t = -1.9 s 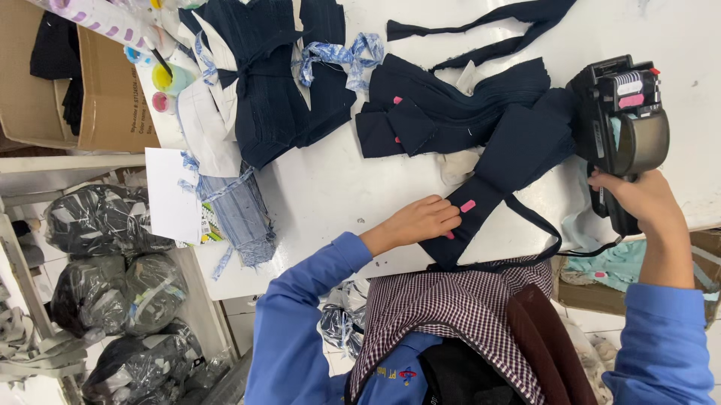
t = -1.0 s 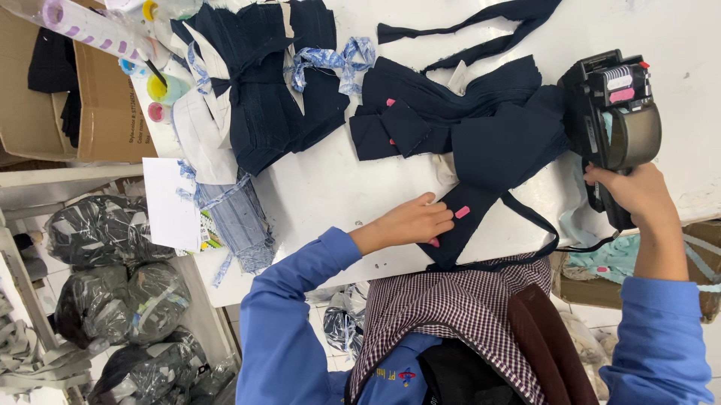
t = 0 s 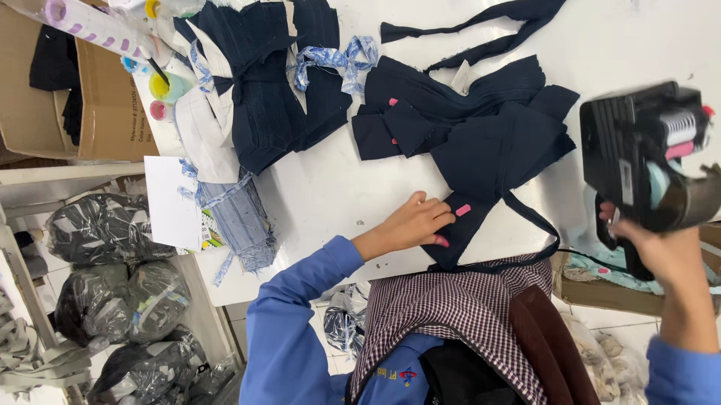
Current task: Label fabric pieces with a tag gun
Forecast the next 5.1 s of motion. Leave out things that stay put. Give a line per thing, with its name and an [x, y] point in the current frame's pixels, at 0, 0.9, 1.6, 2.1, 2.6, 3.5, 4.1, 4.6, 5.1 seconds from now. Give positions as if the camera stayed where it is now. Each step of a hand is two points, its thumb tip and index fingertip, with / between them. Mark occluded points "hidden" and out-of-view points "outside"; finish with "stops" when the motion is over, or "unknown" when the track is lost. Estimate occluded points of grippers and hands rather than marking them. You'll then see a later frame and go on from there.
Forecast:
black label gun: [651, 166] [612, 201] [549, 262] [536, 274] [500, 253] [512, 263] [505, 259] [509, 255] [501, 258]
stack of navy fabric pieces: [496, 166] [495, 170] [489, 170] [483, 165] [484, 164] [477, 168] stops
left hand: [447, 245]/[451, 219] [452, 205]/[451, 201] [438, 206]/[442, 210] [450, 201]/[448, 194] [433, 240]/[433, 222] [428, 211]/[426, 211] [411, 204]/[411, 197] [434, 227]/[429, 232] [434, 246]/[431, 230]
right hand: [612, 227]/[609, 208] [584, 242]/[590, 229] [580, 297]/[571, 273] [569, 312]/[559, 283] [517, 288]/[528, 282] [526, 307]/[530, 275] [515, 300]/[523, 264] [525, 297]/[532, 266] [520, 301]/[522, 278]

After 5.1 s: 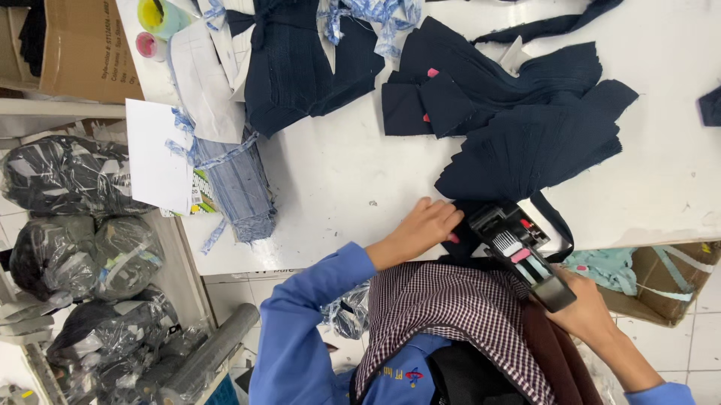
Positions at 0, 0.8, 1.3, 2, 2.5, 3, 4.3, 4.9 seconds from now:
black label gun: [522, 252] [523, 256] [521, 258] [514, 252] [527, 268] [527, 265] [521, 263] [546, 281]
left hand: [459, 234]/[457, 217] [460, 230]/[456, 223] [457, 216]/[457, 207] [454, 213]/[456, 207] [436, 194]/[442, 189] [445, 205]/[448, 210] [463, 201]/[459, 201] [468, 228]/[456, 229]
right hand: [537, 298]/[540, 275] [536, 299]/[546, 283] [532, 301]/[546, 296] [537, 294]/[543, 291] [551, 315]/[552, 274] [552, 315]/[545, 277] [549, 308]/[551, 301] [570, 329]/[561, 299]

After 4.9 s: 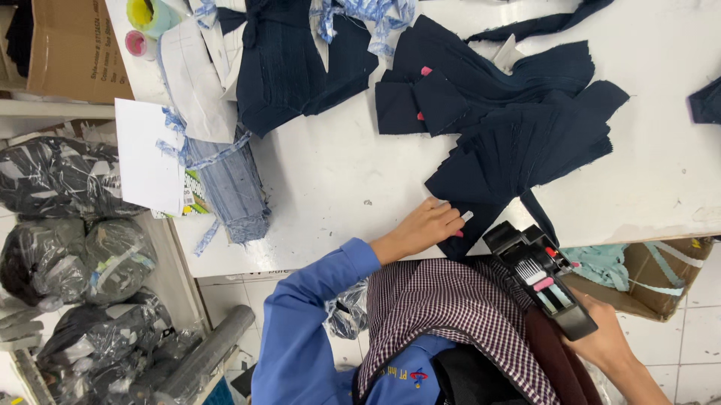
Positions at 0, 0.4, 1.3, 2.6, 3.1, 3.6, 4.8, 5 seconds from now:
black label gun: [541, 278] [520, 262] [518, 269] [528, 270] [526, 273] [515, 266] [504, 262] [521, 270]
left hand: [464, 224]/[453, 225] [447, 212]/[443, 221] [429, 206]/[435, 215] [444, 220]/[445, 230] [455, 222]/[446, 229] [425, 195]/[434, 189] [447, 234]/[447, 225] [454, 225]/[442, 229]
right hand: [564, 325]/[556, 295] [552, 311]/[550, 299] [533, 313]/[538, 296] [553, 313]/[544, 285] [556, 316]/[554, 306] [531, 307]/[540, 302] [530, 304]/[527, 286] [550, 314]/[551, 306]

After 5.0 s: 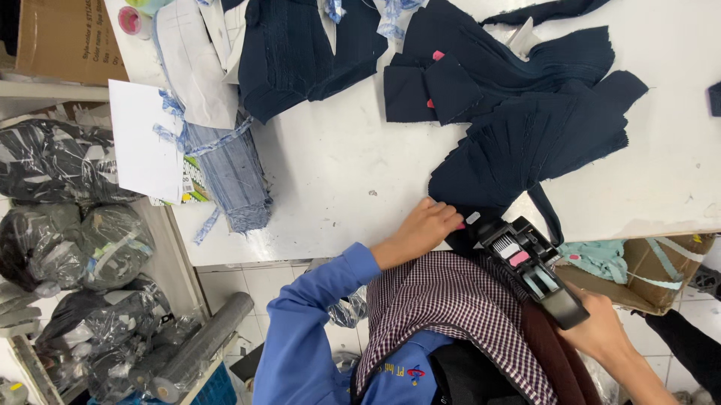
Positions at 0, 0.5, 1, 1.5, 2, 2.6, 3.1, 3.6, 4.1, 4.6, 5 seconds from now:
black label gun: [530, 269] [536, 274] [518, 263] [543, 280] [535, 275] [677, 238] outside outside stops
stack of navy fabric pieces: [522, 149] [525, 150] [528, 151] [524, 150] [537, 155] [537, 155] [537, 155] [544, 150] [555, 162] [552, 167] [571, 183]
left hand: [463, 223]/[451, 226] [459, 226]/[454, 233] [455, 229]/[458, 231] [464, 224]/[455, 237] [413, 173]/[421, 165] [425, 188]/[434, 188] [474, 166]/[480, 160] [491, 166]/[454, 147] [525, 167]/[520, 166] [461, 188]/[466, 194] [458, 144]/[484, 158]
right hand: [559, 314]/[560, 305] [563, 319]/[568, 313] [540, 300]/[547, 294] [569, 327]/[569, 314] [562, 315]/[565, 311] [647, 284]/[655, 274] outside [603, 167]/[661, 134] [619, 147]/[644, 133] [584, 152]/[615, 135] [515, 266]/[530, 238]

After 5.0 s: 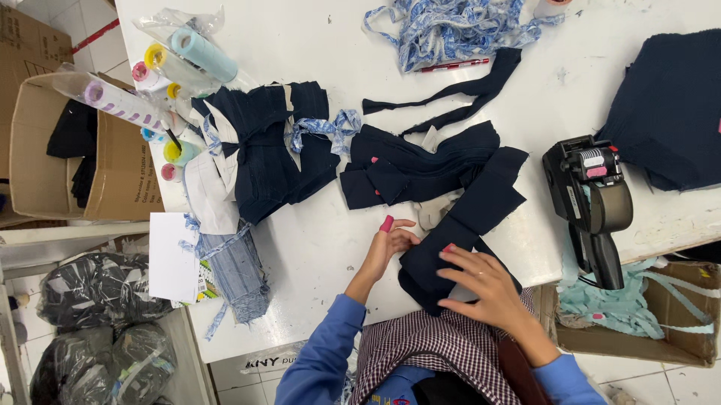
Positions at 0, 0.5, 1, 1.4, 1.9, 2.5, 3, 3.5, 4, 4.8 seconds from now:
stack of navy fabric pieces: [467, 228] [470, 224] [469, 224] [468, 225] [464, 230] [452, 249] [451, 256] [438, 274] [398, 260] [454, 273]
left hand: [389, 216]/[415, 223] [441, 259]/[425, 221] [435, 247]/[410, 216] [389, 260]/[383, 243] [458, 260]/[430, 246] [418, 266]/[421, 238] [411, 267]/[442, 249] [403, 296]/[415, 267] [418, 279]/[413, 199] [413, 288]/[392, 266]
right hand: [437, 299]/[438, 273] [513, 200]/[521, 196] [497, 220]/[503, 213] [473, 278]/[470, 258] [482, 228]/[462, 205] [493, 263]/[476, 231] [487, 266]/[474, 238] [478, 286]/[430, 245] [417, 256]/[399, 234] [497, 276]/[503, 269]

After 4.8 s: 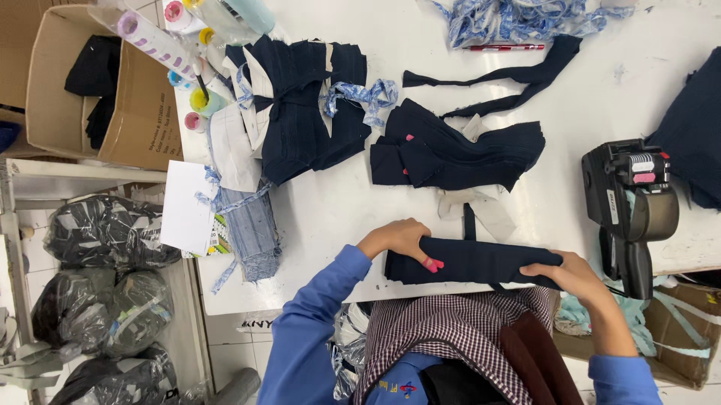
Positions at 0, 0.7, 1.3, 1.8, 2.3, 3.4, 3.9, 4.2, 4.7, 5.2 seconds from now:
stack of navy fabric pieces: [457, 154] [460, 163] [455, 200] [462, 143] [452, 134] [464, 136] stops
beige cloth scrap: [458, 204] [458, 204] [458, 204] [458, 204] [458, 204] [459, 202] [464, 182] [513, 168] [613, 190] [530, 209]
white crumpled paper strip: [493, 216] [493, 216] [493, 216] [493, 216] [493, 216] [493, 205] [480, 200] [501, 233] [466, 163] [457, 191]
left hand: [435, 271]/[414, 246] [430, 184]/[467, 139] [441, 223]/[443, 179] [430, 195]/[418, 132] [410, 137]/[403, 122] [458, 227]/[452, 184] [453, 189]/[466, 174] [475, 205]/[473, 183] [430, 157]/[429, 157] [444, 217]/[462, 203]
right hand: [523, 270]/[529, 265] [474, 193]/[479, 152] [482, 181]/[472, 176] [459, 160]/[445, 133] [473, 131]/[479, 111] [496, 217]/[497, 191] [466, 196]/[464, 170] [527, 171]/[529, 155] [617, 195]/[672, 176] [540, 225]/[517, 201]

